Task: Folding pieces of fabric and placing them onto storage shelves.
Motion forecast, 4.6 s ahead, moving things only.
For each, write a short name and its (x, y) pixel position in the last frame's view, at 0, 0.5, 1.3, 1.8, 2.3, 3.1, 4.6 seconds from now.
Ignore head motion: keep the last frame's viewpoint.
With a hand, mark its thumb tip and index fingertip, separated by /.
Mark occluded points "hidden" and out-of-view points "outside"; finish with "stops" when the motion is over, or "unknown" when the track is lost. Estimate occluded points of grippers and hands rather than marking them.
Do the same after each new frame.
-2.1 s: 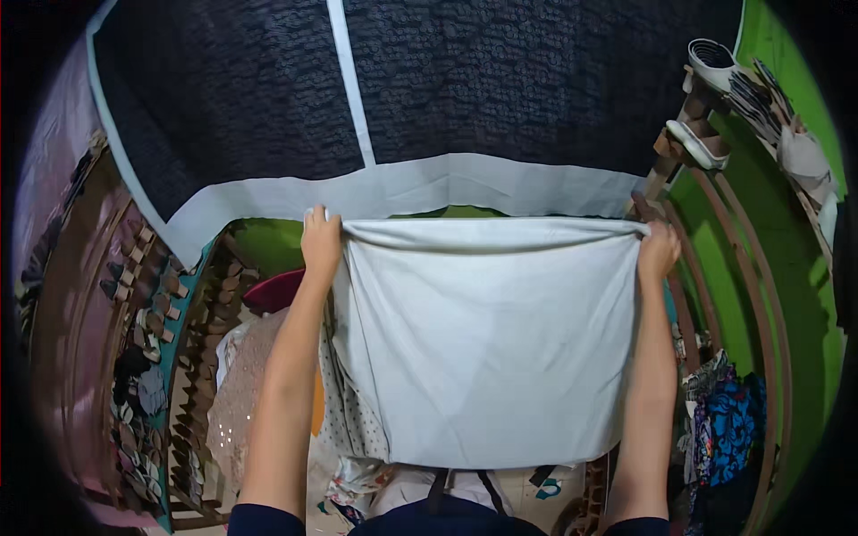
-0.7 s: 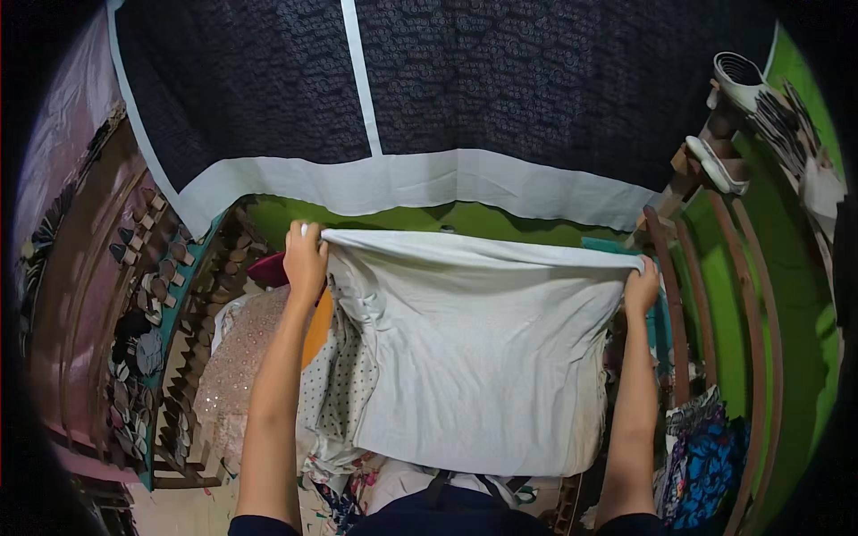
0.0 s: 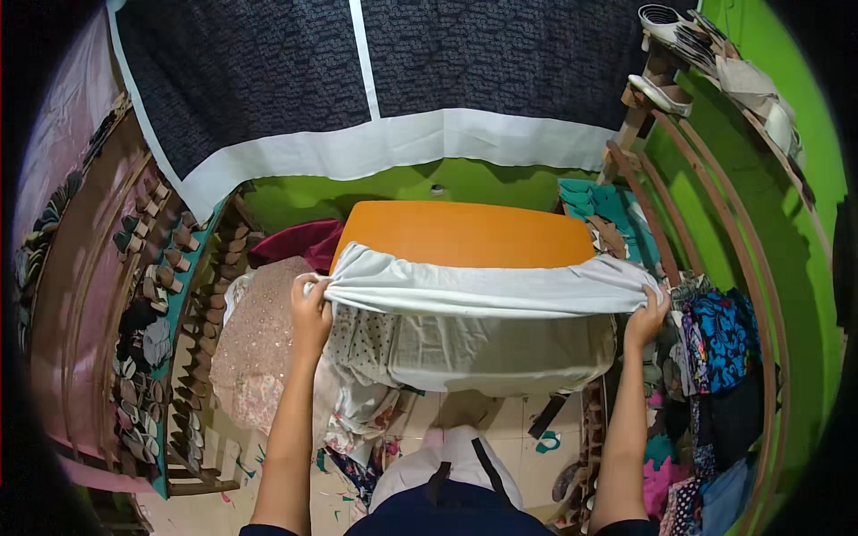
white cloth with polka-dot lining: (476, 315) (479, 328) (485, 327) (483, 275) (484, 267) (494, 263) (470, 314)
left hand: (329, 300)/(333, 284) (376, 360)/(375, 355) (382, 276)/(388, 265) (362, 213)/(364, 206) (420, 259)/(410, 232) (362, 254)/(368, 239) (364, 382)/(373, 361)
right hand: (647, 309)/(644, 290) (596, 359)/(599, 351) (592, 289)/(584, 269) (604, 229)/(599, 222) (568, 258)/(570, 234) (621, 261)/(616, 246) (595, 378)/(600, 358)

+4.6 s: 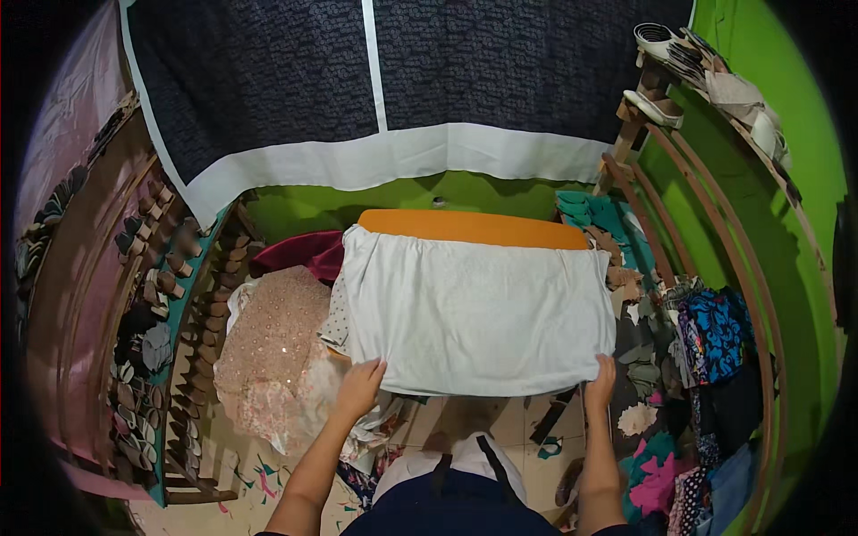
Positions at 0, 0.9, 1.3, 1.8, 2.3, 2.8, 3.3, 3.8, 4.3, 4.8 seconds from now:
white cloth with polka-dot lining: (477, 318) (484, 325) (477, 331) (478, 333) (481, 330) (465, 328) (456, 328) (463, 323) (475, 313) (478, 320)
left hand: (375, 386)/(384, 365) (440, 278)/(445, 269) (508, 264)/(511, 256) (513, 263)/(510, 262) (444, 263)/(442, 259) (380, 252)/(375, 242) (355, 249)/(354, 248) (412, 295)/(409, 281) (453, 398)/(454, 379) (436, 421)/(424, 405)
right hand: (597, 376)/(600, 357) (586, 268)/(584, 264) (581, 263)/(582, 264) (592, 265)/(594, 269) (526, 253)/(527, 252) (433, 252)/(431, 244) (428, 248)/(429, 247) (454, 281)/(451, 271) (479, 396)/(473, 388) (527, 414)/(532, 406)

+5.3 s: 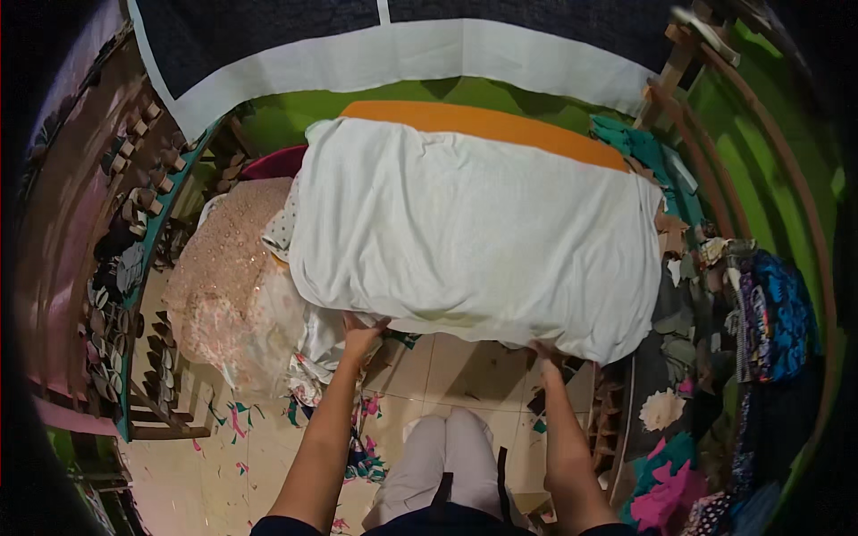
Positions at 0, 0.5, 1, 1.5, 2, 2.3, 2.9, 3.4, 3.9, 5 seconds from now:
white cloth with polka-dot lining: (472, 241) (464, 259) (454, 239) (474, 212) (472, 156) (451, 157) (422, 156) (398, 157) (417, 159) (499, 199)
left hand: (376, 326)/(344, 309) (391, 368)/(391, 364) (347, 331)/(363, 323) (353, 161)/(375, 171) (452, 295)/(446, 261) (435, 321)/(436, 268) (343, 329)/(364, 287) (315, 286)/(328, 278) (317, 182)/(314, 196) (523, 250)/(522, 232)
right hand: (521, 337)/(533, 340) (506, 375)/(505, 376) (569, 342)/(549, 339) (586, 205)/(577, 203) (491, 276)/(473, 247) (453, 309)/(439, 259) (386, 306)/(375, 280) (394, 300)/(389, 289) (423, 185)/(430, 186) (589, 264)/(590, 244)

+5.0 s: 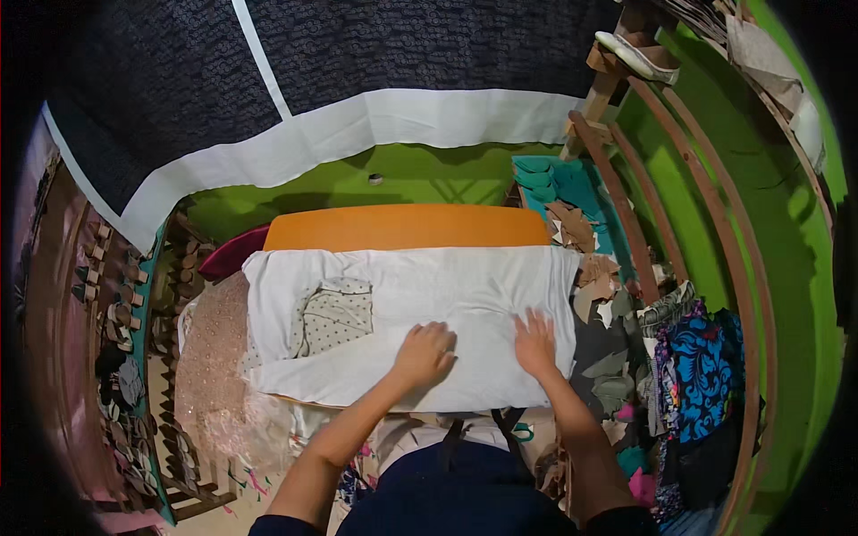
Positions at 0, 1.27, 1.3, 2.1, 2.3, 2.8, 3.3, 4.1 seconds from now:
white cloth with polka-dot lining: (416, 326) (424, 323) (427, 322) (392, 329) (352, 331) (313, 321) (301, 316) (323, 319)
left hand: (448, 351)/(446, 334) (555, 392)/(560, 377) (554, 393)/(558, 379) (486, 377)/(482, 355) (371, 375)/(358, 354) (270, 386)/(258, 359) (257, 369)/(251, 347) (275, 395)/(284, 378)
right hand: (517, 337)/(518, 317) (537, 281)/(568, 266) (538, 282)/(565, 266) (496, 231)/(509, 198) (403, 231)/(424, 200) (266, 255)/(287, 224) (360, 265)/(362, 248) (414, 404)/(385, 389)

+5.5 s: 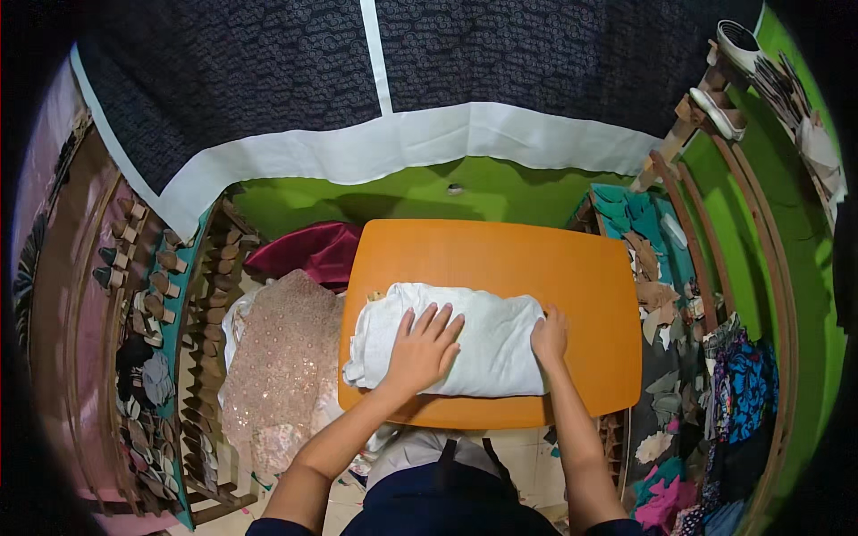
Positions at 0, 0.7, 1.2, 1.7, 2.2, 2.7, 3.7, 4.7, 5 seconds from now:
white cloth with polka-dot lining: (453, 342) (451, 342) (463, 344) (500, 349) (521, 345) (585, 362) (712, 318) (714, 309) (714, 309)
left hand: (450, 341)/(454, 312) (432, 319)/(433, 303) (466, 301)/(453, 292) (492, 318)/(483, 314) (523, 315)/(513, 319) (600, 333)/(588, 342) (740, 276)/(731, 266) (555, 345)/(556, 325) (523, 366)/(516, 343)
right hand: (540, 320)/(548, 308) (472, 325)/(475, 304) (494, 392)/(479, 395) (548, 351)/(535, 352) (561, 359)/(554, 354) (625, 376)/(624, 368) (741, 322)/(757, 328) (568, 356)/(581, 332) (529, 368)/(538, 342)

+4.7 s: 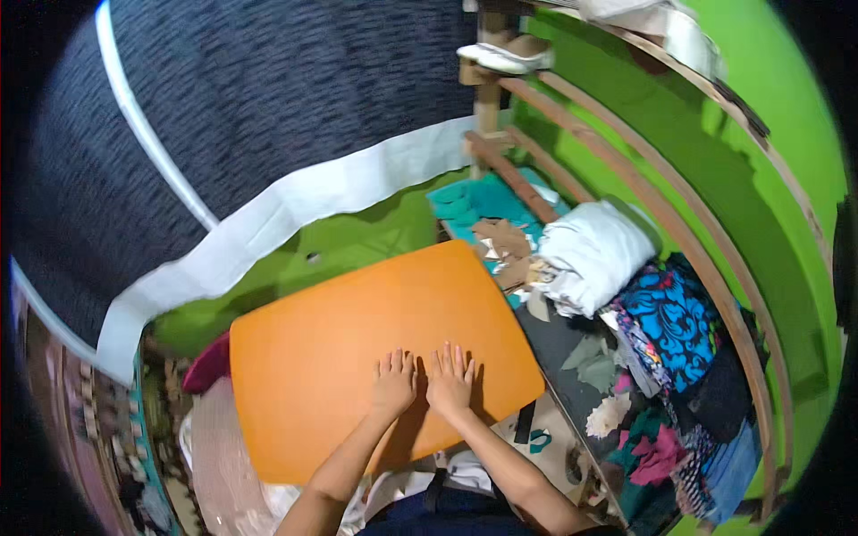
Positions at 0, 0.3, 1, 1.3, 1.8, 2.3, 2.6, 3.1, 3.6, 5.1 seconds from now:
beige sequined fabric: (223, 456) (223, 456) (223, 456) (223, 456) (223, 456) (219, 485) (229, 471) (211, 507) (229, 530) (350, 348)
left hand: (416, 373)/(410, 354) (387, 405)/(371, 387) (318, 505)/(302, 499) (291, 525)/(280, 521) (232, 505)/(223, 505) (226, 503)/(225, 507) (241, 503)/(243, 503) outside/(217, 524) outside/(202, 523) (221, 310)/(224, 294)
right hand: (435, 378)/(438, 351) (390, 405)/(388, 379) (318, 504)/(308, 490) (296, 524)/(292, 517) (246, 495)/(242, 489) (228, 490)/(229, 485) (228, 474)/(239, 459) (240, 522)/(229, 517) (276, 525)/(258, 527) (440, 226)/(426, 206)

